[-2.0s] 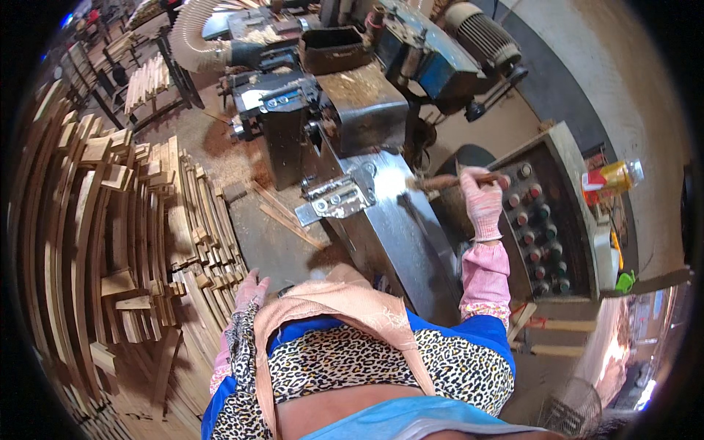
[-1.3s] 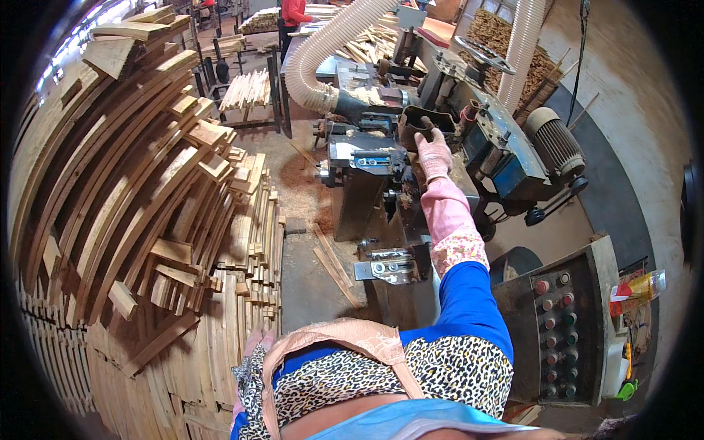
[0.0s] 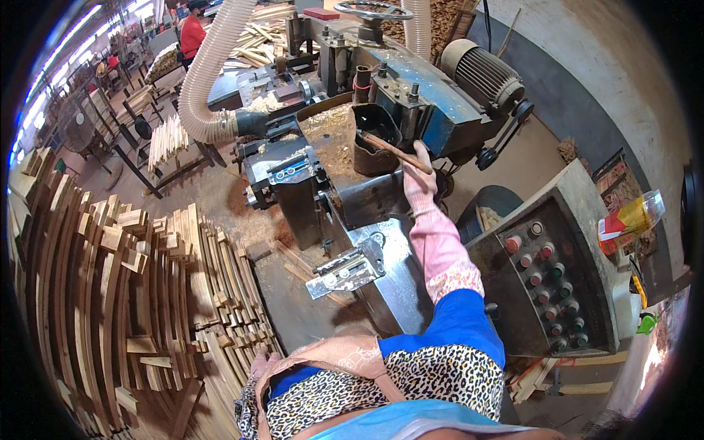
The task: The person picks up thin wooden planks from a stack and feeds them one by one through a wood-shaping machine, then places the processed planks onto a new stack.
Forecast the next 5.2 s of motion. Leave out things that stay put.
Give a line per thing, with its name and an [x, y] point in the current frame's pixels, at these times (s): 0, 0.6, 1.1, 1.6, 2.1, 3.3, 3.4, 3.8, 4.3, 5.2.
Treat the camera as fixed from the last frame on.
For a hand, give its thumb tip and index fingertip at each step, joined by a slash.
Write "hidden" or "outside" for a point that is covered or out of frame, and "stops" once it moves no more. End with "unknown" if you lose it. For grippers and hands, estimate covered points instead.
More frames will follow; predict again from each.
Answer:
thin wooden plank: hidden hidden hidden hidden [29, 207] [405, 282] [438, 331] [421, 236] [447, 338] [399, 261]
thin wooden plank: hidden hidden hidden hidden hidden [88, 268] [105, 263] [218, 254] [213, 305] [350, 264]
thin wooden plank: hidden hidden hidden hidden [47, 258] [79, 294] [96, 286] [212, 293] [212, 329] [296, 295]
left hand: [275, 353]/[264, 345] [137, 304]/[123, 281] unknown
right hand: [419, 164]/[422, 145] [287, 209]/[281, 197] unknown

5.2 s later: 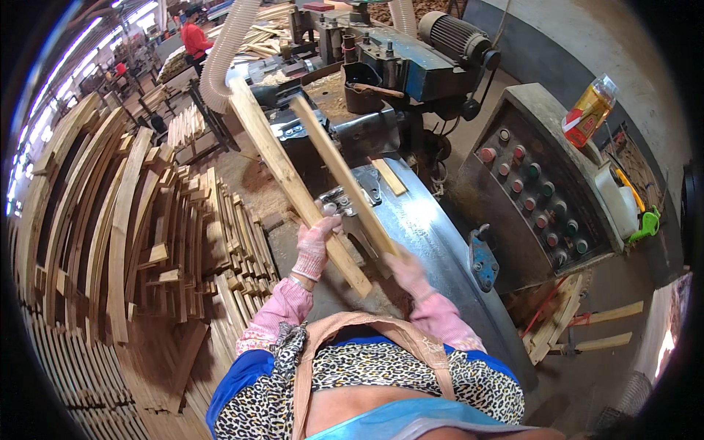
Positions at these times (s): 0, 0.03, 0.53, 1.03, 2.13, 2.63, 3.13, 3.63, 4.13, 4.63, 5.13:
thin wooden plank: [345, 181] [362, 186] [405, 199] [387, 173] hidden hidden hidden hidden hidden hidden hidden
thin wooden plank: [295, 189] [294, 191] [274, 214] [360, 208] [438, 255] [405, 201] [395, 180] hidden hidden hidden hidden
thin wooden plank: [119, 225] [119, 225] [119, 225] [119, 225] [126, 195] [127, 197] [240, 199] [437, 242] [388, 182] [415, 217] [396, 185]
thin wooden plank: hidden hidden hidden hidden hidden hidden hidden hidden [112, 247] [106, 236] [265, 166]
left hand: [328, 217]/[318, 204] [330, 219]/[318, 204] [302, 229]/[297, 229] [387, 255]/[376, 242] [136, 224]/[117, 204] [123, 230]/[122, 199] [250, 194]/[217, 172] [361, 256]/[350, 242] [172, 183]/[158, 161] [109, 211]/[106, 204] [272, 158]/[259, 145]
right hand: [383, 256]/[385, 242] [399, 261]/[403, 246] [422, 233]/[426, 222] [413, 288]/[421, 267] [475, 316]/[480, 309] [423, 236]/[426, 236] [316, 267]/[311, 228] [455, 307]/[461, 290] [419, 238]/[424, 218] [446, 271]/[451, 261] [367, 221]/[367, 203]

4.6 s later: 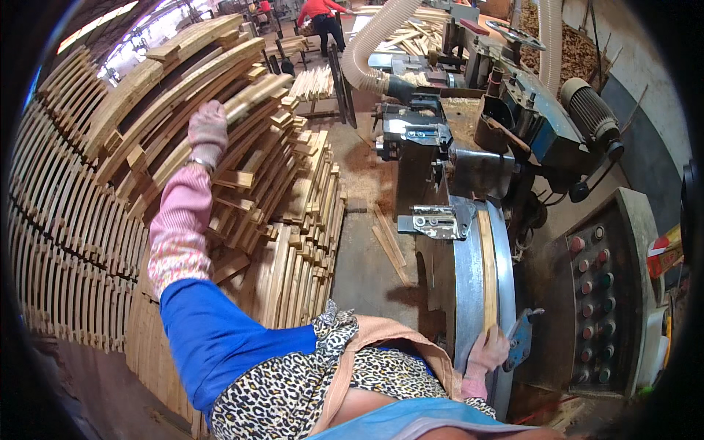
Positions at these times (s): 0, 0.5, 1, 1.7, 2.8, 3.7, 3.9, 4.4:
thin wooden plank: [488, 269] [487, 232] hidden hidden hidden hidden hidden hidden
thin wooden plank: [204, 137] [391, 155] [488, 319] [488, 284] [489, 217] hidden hidden hidden
thin wooden plank: hidden hidden [211, 151] [226, 136] [474, 281] [489, 290] [495, 288] [483, 219]
left hand: [217, 118]/[217, 111] [398, 150]/[390, 133] [428, 279]/[429, 273] [241, 142]/[240, 116] [447, 254]/[449, 246] [245, 151]/[236, 128] [248, 150]/[239, 128] [239, 145]/[237, 127]
right hand: [485, 333]/[494, 326] [446, 251]/[455, 235] [464, 385]/[483, 376] [477, 367]/[492, 359] [458, 357]/[484, 344] [471, 382]/[489, 373] [476, 362]/[495, 353] [476, 287]/[491, 276]

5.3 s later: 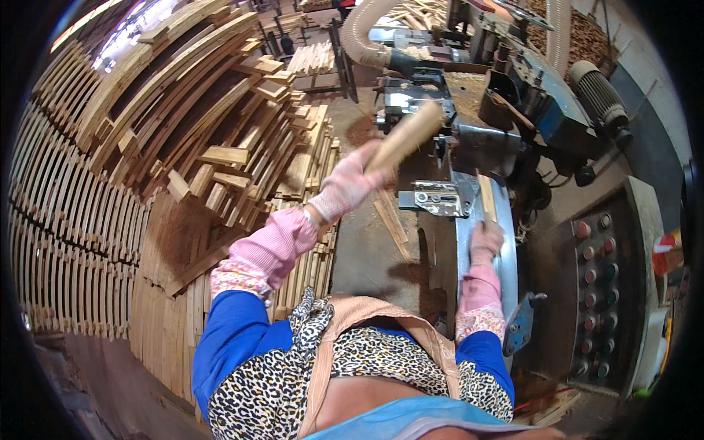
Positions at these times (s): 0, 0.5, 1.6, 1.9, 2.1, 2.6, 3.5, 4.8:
thin wooden plank: [385, 154] [476, 283] [491, 265] [486, 222] [483, 226] [483, 226] hidden hidden
thin wooden plank: hidden hidden [173, 25] [259, 59] [374, 159] [492, 279] [486, 193] hidden
thin wooden plank: hidden hidden hidden [114, 108] [114, 108] [158, 84] [464, 241] [494, 240]
thin wooden plank: hidden hidden hidden hidden hidden hidden [166, 100] outside
left hand: [385, 175]/[382, 147] [425, 226]/[428, 219] [207, 31]/[206, 15] [325, 138]/[349, 121] [372, 250]/[389, 245] [181, 75]/[177, 60] [432, 222]/[439, 223] [239, 34]/[235, 17]
right hand: [479, 222]/[484, 217] [465, 354]/[477, 343] [486, 330]/[496, 325] [486, 255]/[491, 250] [389, 174]/[375, 175] [482, 340]/[493, 326] [456, 323]/[473, 307] [490, 296]/[502, 286]

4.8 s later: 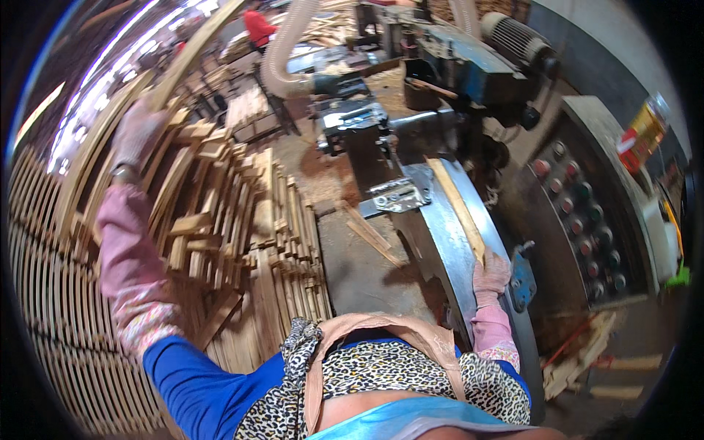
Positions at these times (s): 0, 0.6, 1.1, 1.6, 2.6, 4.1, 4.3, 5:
thin wooden plank: [460, 211] [443, 180] hidden hidden hidden hidden hidden hidden
thin wooden plank: [176, 71] [414, 193] [467, 164] [471, 240] [458, 203] hidden hidden hidden
thin wooden plank: hidden hidden hidden hidden hidden [423, 217] [478, 265] [465, 233]
left hand: [162, 112]/[154, 96] [420, 211]/[419, 208] [340, 246]/[332, 241] [151, 271]/[160, 260] [219, 193]/[233, 198] [400, 291]/[403, 260] [382, 301]/[379, 280] [80, 205]/[70, 171]
right hand: [480, 263]/[487, 250] [437, 273]/[445, 252] [475, 239]/[487, 224] [487, 308]/[496, 293] [478, 257]/[483, 246] [454, 293]/[464, 271] [490, 329]/[499, 317] [488, 301]/[494, 289]

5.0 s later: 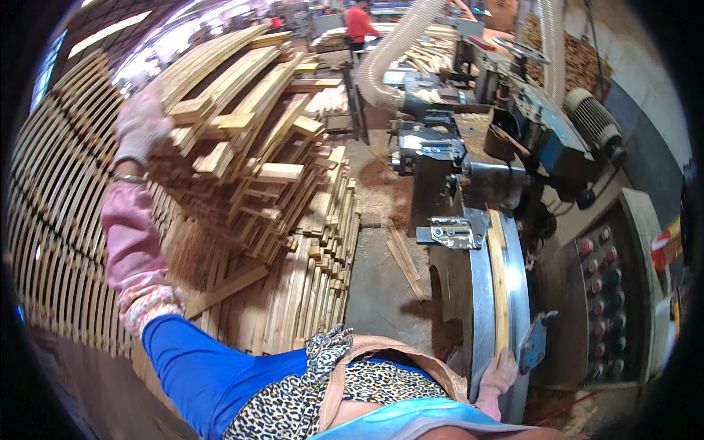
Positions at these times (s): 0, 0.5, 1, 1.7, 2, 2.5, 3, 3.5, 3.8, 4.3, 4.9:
thin wooden plank: [499, 288] [501, 251] [504, 233] hidden hidden hidden hidden hidden hidden hidden hidden
thin wooden plank: [198, 64] [222, 50] [461, 188] [517, 206] [504, 285] [500, 259] [506, 244] hidden hidden hidden hidden
thin wooden plank: hidden hidden hidden hidden [172, 79] [202, 59] [451, 175] [512, 294] [528, 205] [501, 307] [500, 249]
thin wooden plank: hidden hidden hidden hidden hidden hidden [170, 79] [170, 79] [170, 79] [175, 72] [338, 112]
left hand: [155, 120]/[157, 85] [183, 106]/[173, 96] [455, 307]/[460, 274] [373, 255]/[375, 229] [177, 116]/[171, 81] [160, 95]/[159, 105] [437, 302]/[437, 274] [363, 307]/[359, 287] [320, 174]/[312, 142] [150, 118]/[138, 106] [339, 206]/[331, 194]
right hand: [496, 357]/[505, 348] [499, 294]/[506, 288] [449, 286]/[473, 265] [503, 296]/[517, 291] [500, 364]/[509, 356] [497, 314]/[503, 309] [437, 271]/[459, 248] [494, 365]/[508, 357] [503, 282]/[516, 276] [496, 373]/[506, 367] [436, 249]/[453, 226]

